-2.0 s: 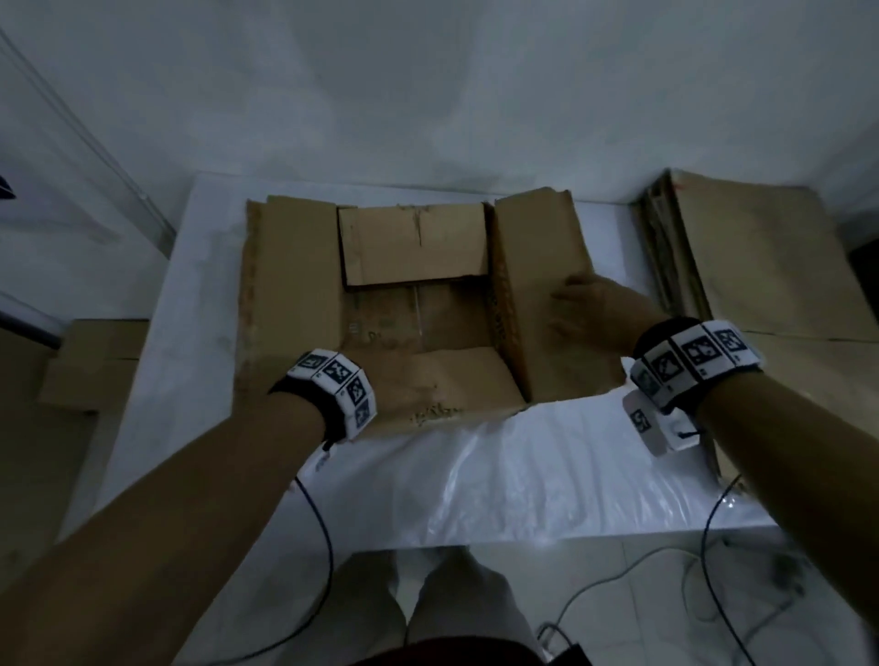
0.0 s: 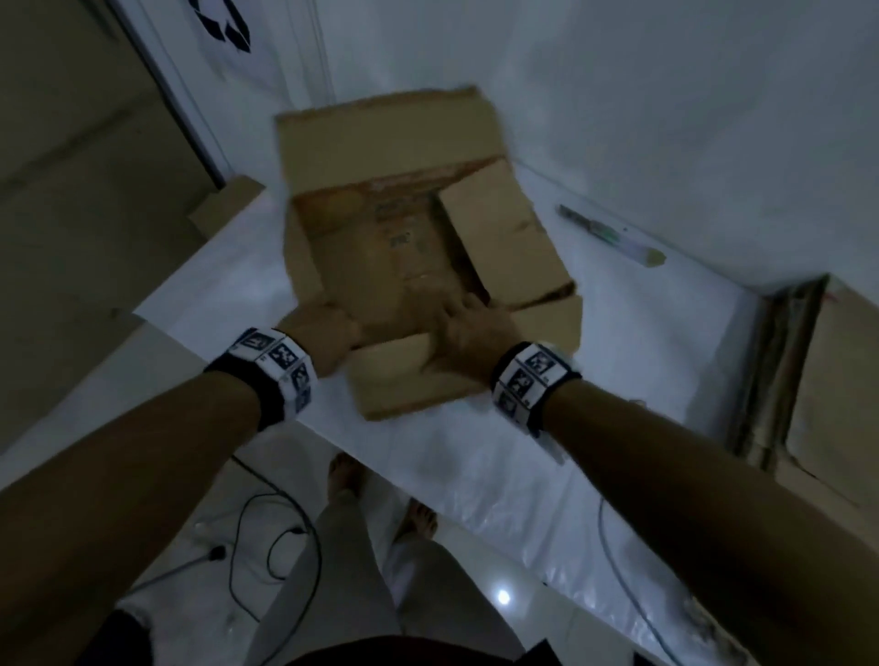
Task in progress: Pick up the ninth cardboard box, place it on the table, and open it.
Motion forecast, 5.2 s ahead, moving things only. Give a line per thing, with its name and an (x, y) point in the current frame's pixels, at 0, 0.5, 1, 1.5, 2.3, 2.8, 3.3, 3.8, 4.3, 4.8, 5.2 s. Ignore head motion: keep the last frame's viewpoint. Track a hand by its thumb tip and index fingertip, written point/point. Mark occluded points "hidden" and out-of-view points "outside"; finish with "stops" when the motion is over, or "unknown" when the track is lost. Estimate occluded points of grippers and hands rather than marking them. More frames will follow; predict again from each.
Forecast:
brown cardboard box with orange print inside: (419, 254) (441, 276) (458, 248) (486, 171) (385, 286) (406, 288) (405, 271) (415, 278) (414, 272) (414, 266) (411, 273)
right hand: (435, 367)/(441, 316) (476, 314)/(534, 334) (563, 390)/(579, 338) (537, 232)/(528, 237) (431, 312)/(443, 231) (492, 313)/(500, 333) (461, 262)/(498, 224) (403, 246)/(442, 208) unknown

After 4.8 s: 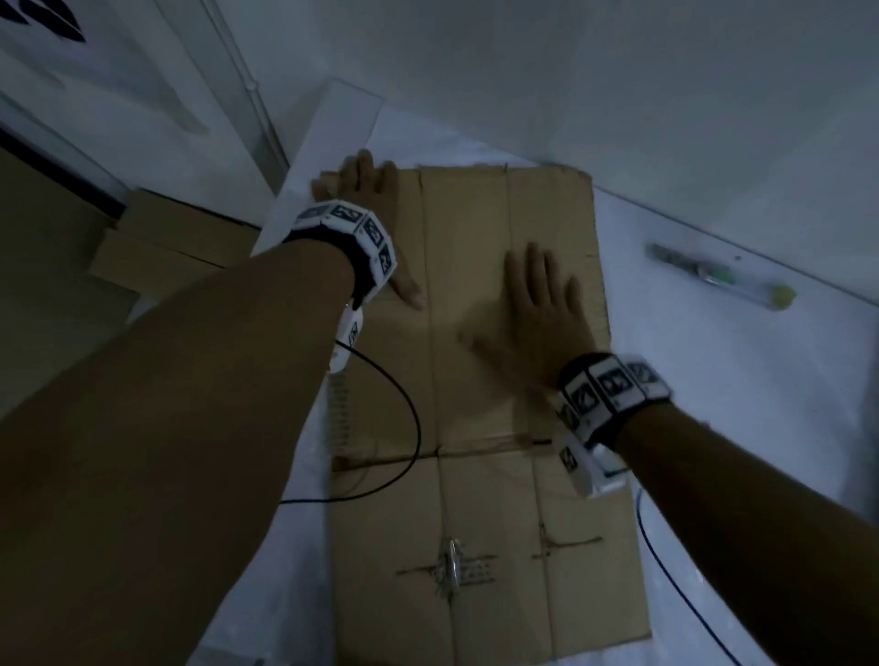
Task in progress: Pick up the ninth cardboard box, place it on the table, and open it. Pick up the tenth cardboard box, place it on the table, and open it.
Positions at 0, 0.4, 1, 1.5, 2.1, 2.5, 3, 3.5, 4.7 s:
brown cardboard box with orange print inside: (478, 405) (481, 432) (508, 488) (523, 519) (556, 563) outside outside outside outside
left hand: (427, 303)/(382, 167) (416, 338)/(380, 241) (461, 555)/(358, 467) (456, 548)/(324, 475) (460, 514)/(478, 558) (519, 569)/(491, 487) outside outside outside
right hand: (463, 334)/(518, 256) (463, 454)/(514, 352) (499, 519)/(541, 440) (543, 554)/(641, 489) (587, 492)/(574, 450) (805, 589)/(787, 531) outside outside outside

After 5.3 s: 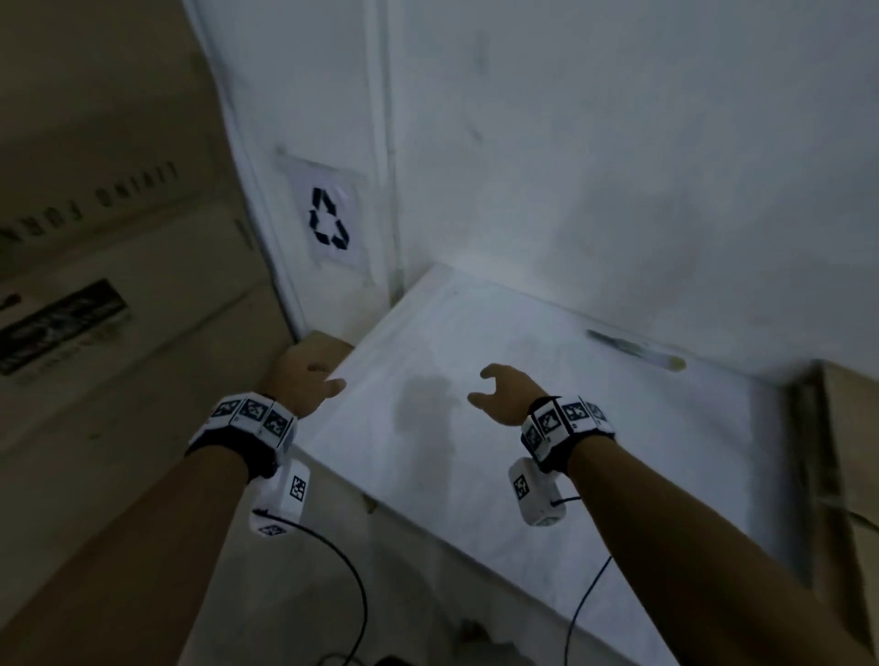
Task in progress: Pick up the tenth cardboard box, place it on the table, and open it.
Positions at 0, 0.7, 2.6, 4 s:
cardboard box with yellow print inside: (319, 353) (319, 353) (306, 344) (447, 288)
left hand: (340, 388)/(326, 381) (246, 323)/(232, 316) (266, 342)/(263, 336) (387, 229)/(391, 214)
right hand: (470, 393)/(486, 373) (328, 315)/(342, 310) (327, 348)/(346, 361) (505, 266)/(549, 288)

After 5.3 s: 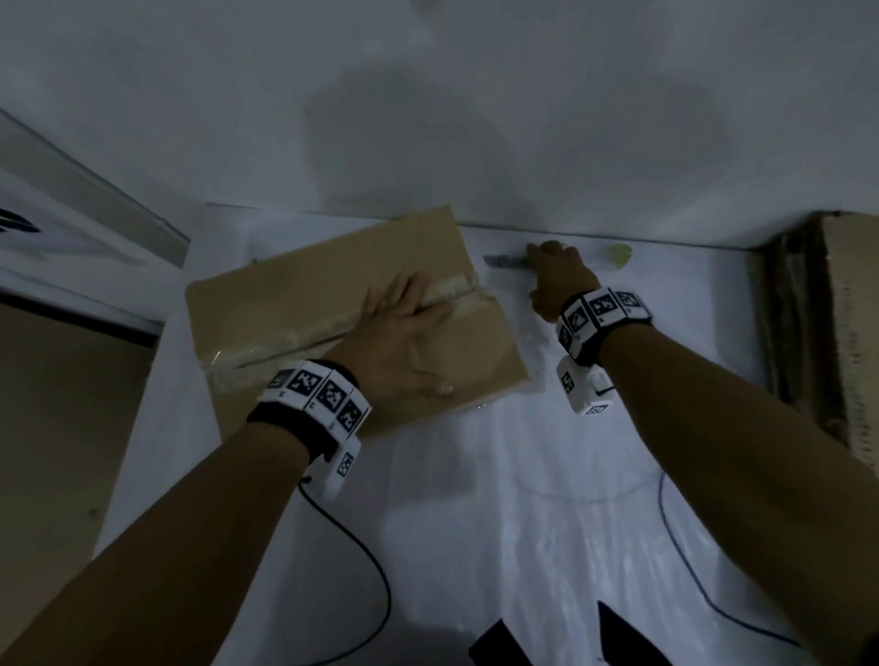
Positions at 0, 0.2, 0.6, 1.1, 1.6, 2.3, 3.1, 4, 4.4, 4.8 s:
cardboard box with yellow print inside: (354, 327) (354, 326) (337, 347) (336, 338) (336, 341) (319, 336) (296, 353) (326, 341) (345, 380) (336, 396)
utility knife with yellow end: (556, 258) (554, 285) (373, 292) (249, 357) (395, 312) (509, 339) (511, 391) (561, 329) (525, 357) (495, 392)
left hand: (451, 387)/(452, 297) (446, 379)/(446, 296) (282, 379)/(265, 323) (249, 409)/(230, 327) (253, 408)/(237, 322) (259, 343)/(270, 289) (404, 439)/(389, 356) (402, 299)/(383, 242) (377, 238)/(331, 279) (320, 409)/(300, 297)
right hand: (538, 290)/(527, 251) (541, 288)/(534, 277) (358, 285)/(350, 276) (206, 391)/(209, 358) (368, 344)/(367, 340) (427, 339)/(433, 345) (452, 383)/(475, 404) (472, 302)/(486, 300) (389, 347)/(433, 312) (401, 408)/(407, 371)

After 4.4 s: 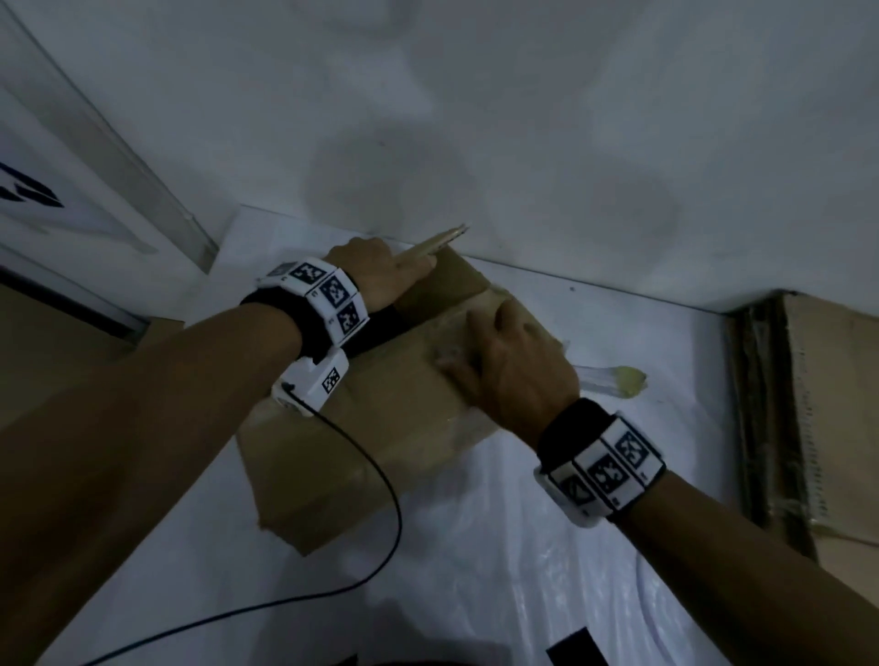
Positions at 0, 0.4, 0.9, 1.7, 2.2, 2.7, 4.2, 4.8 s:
cardboard box with yellow print inside: (391, 384) (372, 400) (250, 353) (194, 408) (181, 407) (180, 441) (380, 404) (279, 391)
utility knife with yellow end: (577, 376) (538, 401) (430, 447) (380, 472) (440, 477) (472, 452) (533, 309) (533, 309)
left hand: (438, 261)/(388, 292) (357, 411)/(345, 305) (290, 396)/(222, 397) (308, 477)/(287, 446) (309, 448)/(337, 366) (308, 449)/(282, 451) (450, 247)/(432, 253) (162, 318)/(106, 363)
right hand: (443, 358)/(477, 332) (439, 416)/(440, 384) (359, 503)/(344, 448) (333, 460)/(347, 465) (363, 477)/(366, 466) (378, 422)/(389, 411) (440, 385)/(441, 359) (367, 451)/(348, 409)

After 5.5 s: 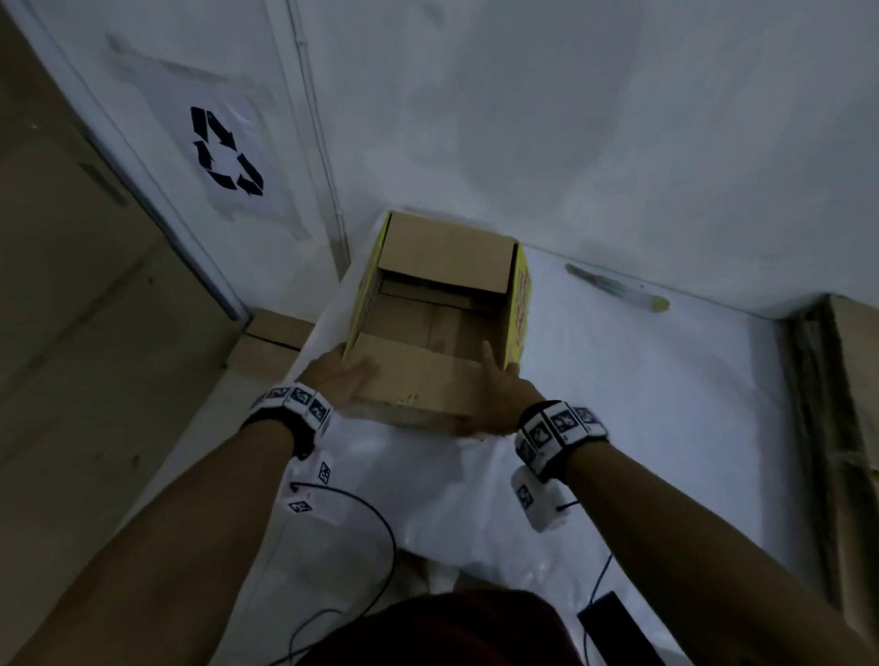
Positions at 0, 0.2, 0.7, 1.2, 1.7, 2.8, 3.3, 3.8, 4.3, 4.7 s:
cardboard box with yellow print inside: (437, 323) (431, 319) (428, 359) (423, 351) (397, 314) (444, 279) (446, 282) (458, 287) (447, 290) (448, 289)
left hand: (382, 357)/(354, 343) (353, 335)/(356, 336) (388, 369)/(374, 324) (429, 415)/(399, 412) (288, 312)/(270, 336) (362, 277)/(291, 295) (397, 274)/(377, 315) (434, 274)/(397, 274) (387, 276)/(379, 323) (402, 271)/(375, 264)
right hand: (454, 432)/(485, 346) (453, 417)/(478, 392) (395, 461)/(384, 417) (462, 361)/(482, 358) (532, 370)/(521, 323) (587, 217)/(612, 204) (475, 301)/(468, 331) (546, 232)/(526, 209) (469, 289)/(485, 295) (461, 305)/(481, 339)

